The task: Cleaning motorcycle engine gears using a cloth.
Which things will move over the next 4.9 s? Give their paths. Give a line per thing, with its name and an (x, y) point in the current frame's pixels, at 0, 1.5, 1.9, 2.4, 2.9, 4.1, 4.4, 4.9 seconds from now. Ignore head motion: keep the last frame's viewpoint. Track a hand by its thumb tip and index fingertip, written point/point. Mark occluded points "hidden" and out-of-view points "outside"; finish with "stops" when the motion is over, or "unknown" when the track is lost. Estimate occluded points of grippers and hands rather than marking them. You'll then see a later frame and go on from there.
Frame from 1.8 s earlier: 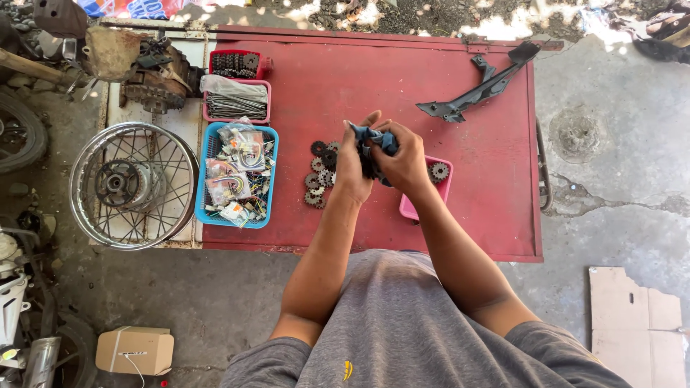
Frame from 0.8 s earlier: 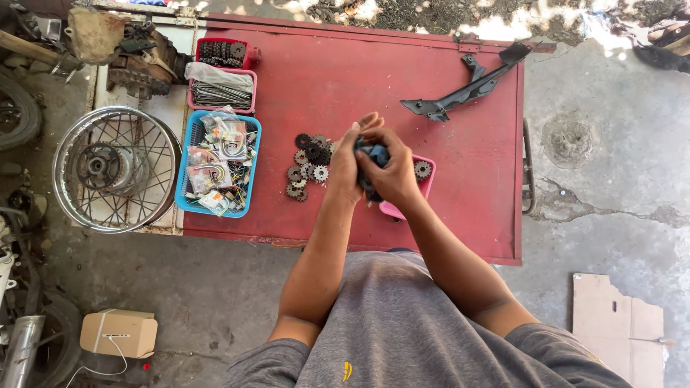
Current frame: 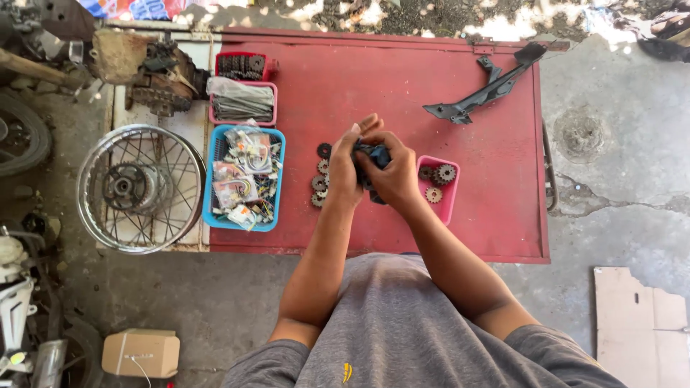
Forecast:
black toothed sprocket gear: (358, 149) (349, 139) (356, 143) (363, 147) (360, 139) (368, 141) (368, 148) (372, 151)
blue-grey cleaning cloth: (375, 162) (371, 166) (374, 164) (384, 145) (378, 163) (387, 153) (386, 150) (395, 144)
left hand: (354, 128)/(370, 117) (342, 115)/(365, 113) (351, 116)/(379, 108) (353, 115)/(379, 105) (346, 110)/(376, 105) (366, 118)/(384, 110) (368, 117)/(385, 109) (372, 121)/(391, 113)
right hand: (354, 156)/(360, 142) (349, 169)/(356, 161) (350, 160)/(356, 153) (370, 141)/(375, 134) (359, 166)/(362, 157) (368, 147)/(376, 139) (359, 144)/(368, 137) (376, 137)/(383, 132)

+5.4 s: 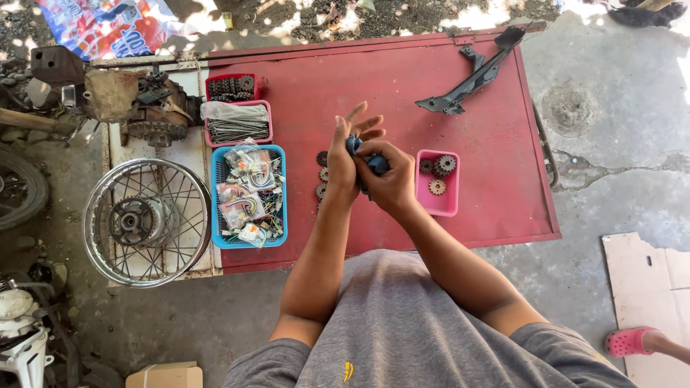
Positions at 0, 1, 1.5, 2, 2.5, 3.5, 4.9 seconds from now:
black toothed sprocket gear: (349, 150) (328, 139) (340, 143) (350, 128) (339, 142) (335, 165) (347, 149)
blue-grey cleaning cloth: (372, 161) (357, 170) (368, 166) (371, 169) (356, 165) (350, 160) (363, 153)
left hand: (338, 119)/(364, 105) (292, 120)/(326, 98) (301, 122)/(333, 91) (332, 127)/(354, 109) (332, 139)/(342, 116) (329, 144)/(347, 126) (343, 148)/(355, 124)
right hand: (349, 161)/(357, 156) (336, 172)/(344, 169) (378, 130)/(376, 150) (359, 142)/(360, 148) (340, 165)/(348, 162) (338, 155)/(344, 148) (353, 141)/(358, 137)

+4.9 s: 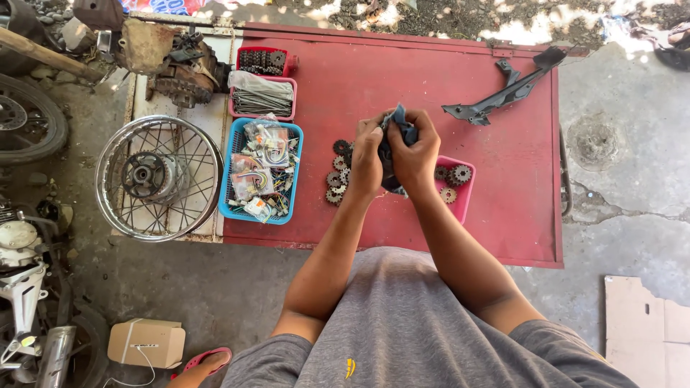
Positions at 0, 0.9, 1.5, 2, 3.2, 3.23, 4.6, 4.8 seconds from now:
black toothed sprocket gear: (383, 131) (372, 136) (361, 136) (354, 136) hidden hidden (372, 143) (370, 145)
blue-grey cleaning cloth: (398, 138) (390, 139) (380, 145) (373, 151) (378, 146) (376, 149) (390, 167) (393, 157)
left hand: (380, 129)/(396, 108) (367, 128)/(381, 101) (354, 126)/(370, 105) (343, 122)/(359, 108) (357, 116)/(379, 105) (356, 117)/(377, 106) (388, 144)/(376, 137) (385, 148)/(372, 141)
right hand: (390, 125)/(395, 121) (375, 126)/(383, 122) (368, 138)/(375, 136) (362, 146)/(367, 142) (364, 141)/(369, 142) (362, 143)/(368, 143) (397, 133)/(393, 138) (416, 127)/(400, 128)

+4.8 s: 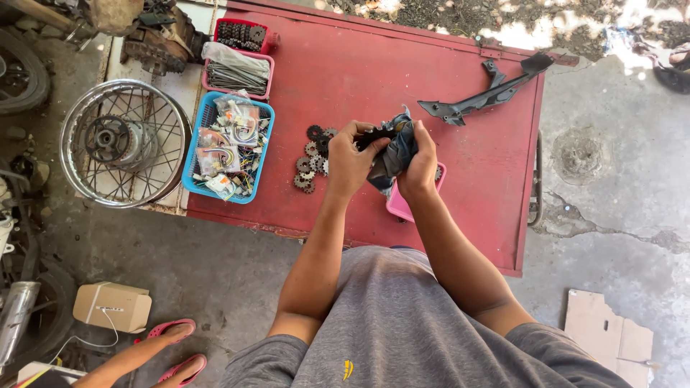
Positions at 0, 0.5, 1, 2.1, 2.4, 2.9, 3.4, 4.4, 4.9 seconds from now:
blue-grey cleaning cloth: (395, 152) (387, 148) (402, 133) (400, 121) (401, 134) (397, 130) (402, 136) (399, 129) (393, 139)
left hand: (388, 142)/(374, 133) (382, 140)/(372, 136) (395, 137)/(384, 132) (387, 137)/(388, 130) (387, 132)/(386, 124) (389, 135)/(387, 126) (397, 132)/(397, 127) (387, 125)/(384, 119) (390, 123)/(385, 118)
right hand: (421, 123)/(404, 123) (395, 126)/(390, 117) (406, 123)/(404, 115) (394, 123)/(403, 110) (409, 113)/(408, 104) (392, 120)/(399, 109) (406, 117)/(410, 108) (401, 113)/(407, 106) (405, 115)/(401, 109)

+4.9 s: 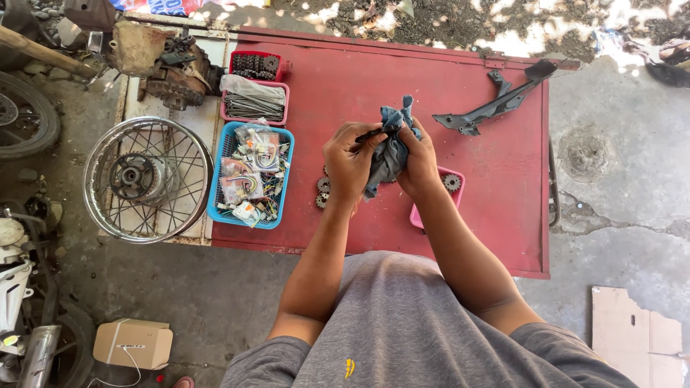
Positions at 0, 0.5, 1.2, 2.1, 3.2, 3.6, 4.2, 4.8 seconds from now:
blue-grey cleaning cloth: (390, 147) (396, 133) (394, 132) (395, 140) (404, 138) (407, 129) (366, 159) (387, 130)
left hand: (385, 131)/(380, 126) (387, 140)/(384, 131) (382, 144)/(375, 136) (382, 137)/(373, 133) (392, 135)/(390, 123) (379, 129)/(378, 119) (340, 120)/(376, 106) (363, 127)/(390, 116)
right hand: (400, 122)/(395, 117) (388, 132)/(396, 119) (382, 130)/(394, 116) (397, 119)/(397, 116) (405, 122)/(410, 119) (402, 121)/(410, 110) (356, 160)/(357, 152) (377, 126)/(382, 122)

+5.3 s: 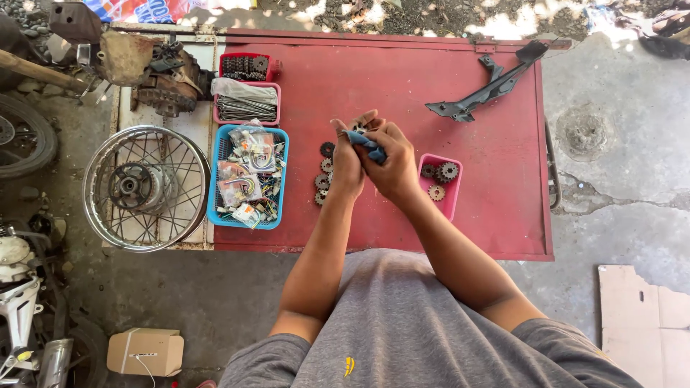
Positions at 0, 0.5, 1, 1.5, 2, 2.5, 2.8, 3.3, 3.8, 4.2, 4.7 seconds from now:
black toothed sprocket gear: (359, 133) (363, 147) (347, 140) (344, 133) (362, 127) (365, 148) (361, 149) stops
blue-grey cleaning cloth: (368, 147) (376, 132) (374, 146) (388, 130) (379, 147) (380, 133) (373, 150) (370, 145) (376, 131) (370, 144) (373, 134)
left hand: (331, 119)/(372, 114) (341, 118)/(377, 117) (313, 121)/(340, 123) (308, 119)/(344, 113) (350, 114)/(351, 95) (355, 122)/(381, 116) (351, 117)/(372, 107) (342, 122)/(371, 114) (355, 127)/(372, 122) (351, 121)/(371, 109) (350, 125)/(371, 120)
right hand: (354, 145)/(360, 138) (366, 133)/(369, 126) (363, 150)/(369, 143) (378, 125)/(385, 125) (370, 132)/(376, 137) (368, 132)/(375, 119) (355, 149)/(363, 142) (357, 150)/(362, 137) (365, 135)/(366, 128) (358, 148)/(360, 142) (364, 139)/(369, 133)

